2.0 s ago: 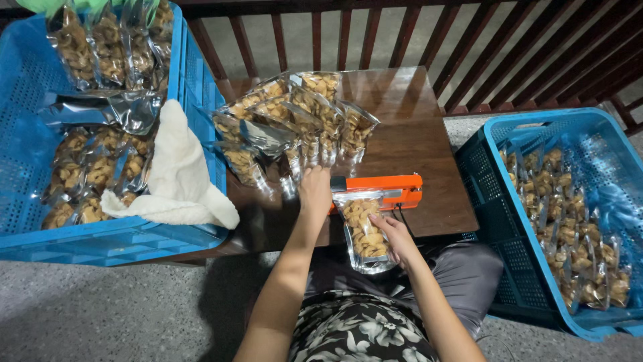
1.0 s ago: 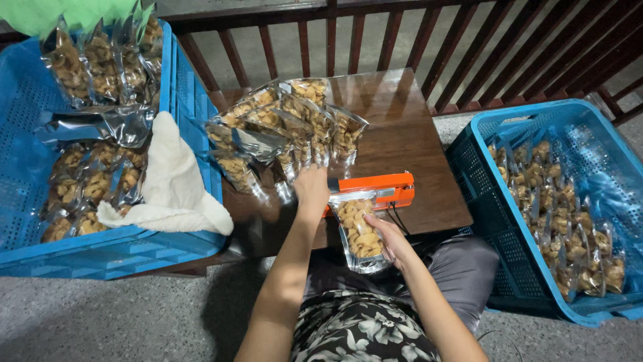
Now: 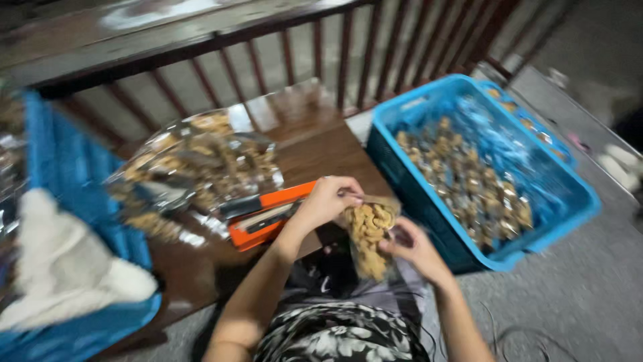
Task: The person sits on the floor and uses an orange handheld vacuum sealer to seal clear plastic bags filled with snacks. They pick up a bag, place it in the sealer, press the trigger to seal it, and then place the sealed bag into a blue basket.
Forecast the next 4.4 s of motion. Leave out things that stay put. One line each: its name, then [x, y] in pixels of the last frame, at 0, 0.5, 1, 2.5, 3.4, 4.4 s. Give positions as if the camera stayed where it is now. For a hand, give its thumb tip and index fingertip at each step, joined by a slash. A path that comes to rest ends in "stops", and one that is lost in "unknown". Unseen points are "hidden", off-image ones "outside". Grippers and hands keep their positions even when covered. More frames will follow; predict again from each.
orange heat sealer: [273, 213] [273, 213] [273, 213] [273, 213] [297, 205] [293, 207]
clear snack pouch: [371, 234] [493, 174] [466, 200] hidden hidden hidden
clear snack pouch: [257, 166] [257, 166] [257, 166] [274, 145] [302, 247] [296, 245]
left hand: [358, 202]/[359, 194] [501, 157]/[508, 157] [474, 192]/[476, 188] [259, 130]/[264, 119] [247, 212]/[247, 213] [245, 217]/[239, 208]
right hand: [379, 244]/[378, 222] [503, 188]/[511, 165] [478, 203]/[482, 195] [341, 186]/[342, 159] [301, 236]/[300, 231] [293, 234]/[296, 230]

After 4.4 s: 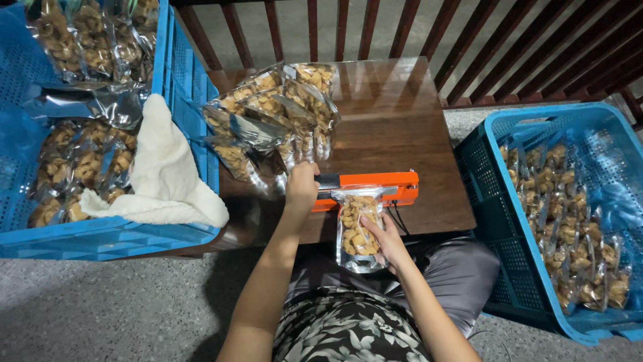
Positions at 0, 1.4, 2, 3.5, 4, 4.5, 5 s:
clear snack pouch: [360, 229] [359, 228] [402, 247] [561, 287] [519, 267] hidden hidden
left hand: [317, 182]/[316, 171] [310, 179]/[316, 172] [371, 194]/[379, 182] [544, 279]/[546, 279] [513, 261]/[511, 255] [430, 152]/[434, 143] [296, 145]/[288, 120]
right hand: [364, 219]/[364, 214] [364, 217]/[365, 212] [412, 241]/[405, 232] [540, 280]/[552, 277] [500, 266]/[507, 256] [593, 257]/[587, 251] [441, 211]/[431, 215]

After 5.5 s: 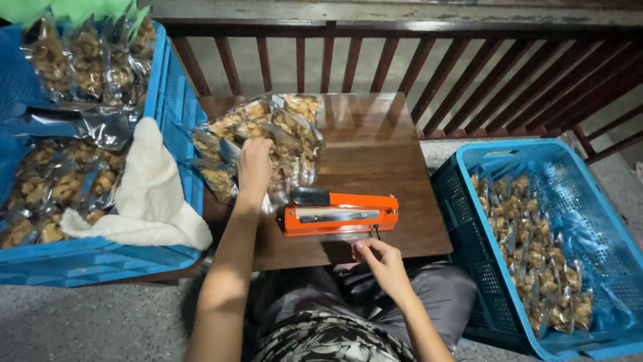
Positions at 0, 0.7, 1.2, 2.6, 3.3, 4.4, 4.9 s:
clear snack pouch: [271, 161] [345, 218] [343, 257] [348, 252] stops
left hand: [266, 151]/[272, 148] [344, 170]/[354, 160] [311, 197]/[308, 193] [308, 200]/[298, 196] [303, 208]/[294, 199] [297, 198]/[296, 194] [300, 205]/[295, 194]
right hand: [360, 247]/[355, 250] [333, 246]/[363, 197] [349, 252]/[353, 232] [353, 248]/[357, 227] stops

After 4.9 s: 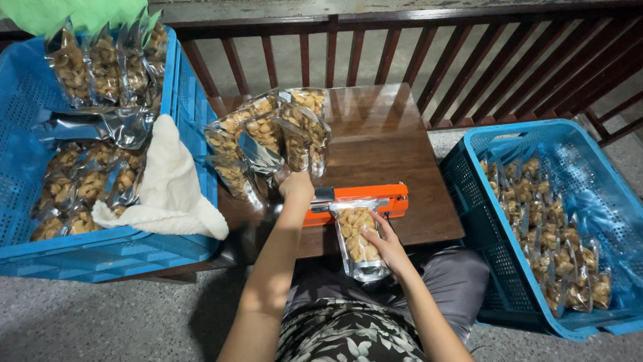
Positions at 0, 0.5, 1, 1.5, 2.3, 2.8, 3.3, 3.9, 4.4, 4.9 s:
clear snack pouch: [361, 238] [360, 238] [361, 237] [361, 237] [427, 266] [551, 284] [630, 305] [556, 302] [523, 295] hidden
left hand: [310, 195]/[304, 185] [309, 193]/[304, 184] [310, 192]/[304, 182] [310, 195]/[305, 186] [398, 213]/[407, 199] [557, 242]/[574, 240] outside [549, 302]/[551, 300] [529, 294]/[520, 290] [547, 254]/[557, 251]
right hand: [364, 231]/[368, 213] [365, 230]/[368, 213] [365, 232]/[369, 213] [365, 230]/[369, 212] [436, 270]/[442, 241] [546, 307]/[608, 278] [638, 321]/outside [547, 318]/[556, 316] [507, 301]/[510, 299] [567, 286]/[563, 285]

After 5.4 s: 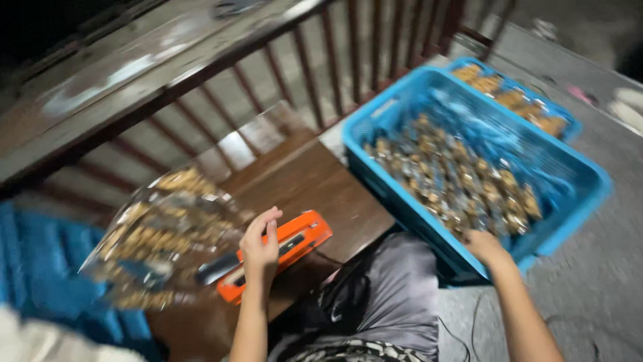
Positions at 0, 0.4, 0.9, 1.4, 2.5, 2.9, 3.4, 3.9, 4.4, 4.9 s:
orange heat sealer: [276, 252] [276, 252] [276, 252] [276, 252] [268, 238] stops
clear snack pouch: [151, 274] [151, 274] [131, 265] [131, 290] [257, 293] [255, 294] [254, 299] [249, 302] [247, 303] [245, 306]
left hand: [270, 221]/[275, 213] [168, 252]/[168, 244] [167, 263]/[147, 253] [102, 292]/[93, 276] [217, 261]/[214, 255] [218, 264]/[213, 253] [217, 254]/[221, 252] stops
right hand: [457, 245]/[462, 241] [393, 199]/[393, 194] [233, 269]/[228, 262] [240, 270]/[234, 262] [266, 291]/[268, 274] [266, 292]/[270, 274] stops

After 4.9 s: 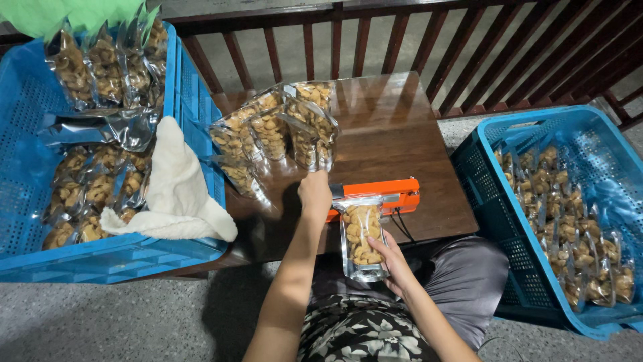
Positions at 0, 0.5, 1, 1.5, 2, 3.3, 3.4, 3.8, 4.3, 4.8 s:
clear snack pouch: [363, 237] [369, 239] [476, 249] [572, 176] [538, 158] [508, 149] stops
clear snack pouch: [242, 179] [242, 179] [242, 179] [242, 179] [242, 179] [249, 187] [269, 199] [343, 238] [358, 241] [360, 238]
left hand: [320, 181]/[324, 181] [325, 183]/[326, 168] [453, 254]/[454, 233] [530, 184]/[549, 172] [514, 187]/[511, 168] [243, 172]/[245, 170] [247, 178]/[247, 175] [346, 188]/[344, 177] [329, 189]/[332, 178] [326, 194]/[327, 184]
right hand: [371, 239]/[369, 227] [376, 237]/[370, 229] [469, 260]/[459, 242] [551, 181]/[541, 183] [510, 171]/[523, 164] [315, 211]/[311, 196] [308, 220]/[308, 195] [333, 238]/[352, 197] [363, 226]/[355, 218] [366, 223]/[361, 210]

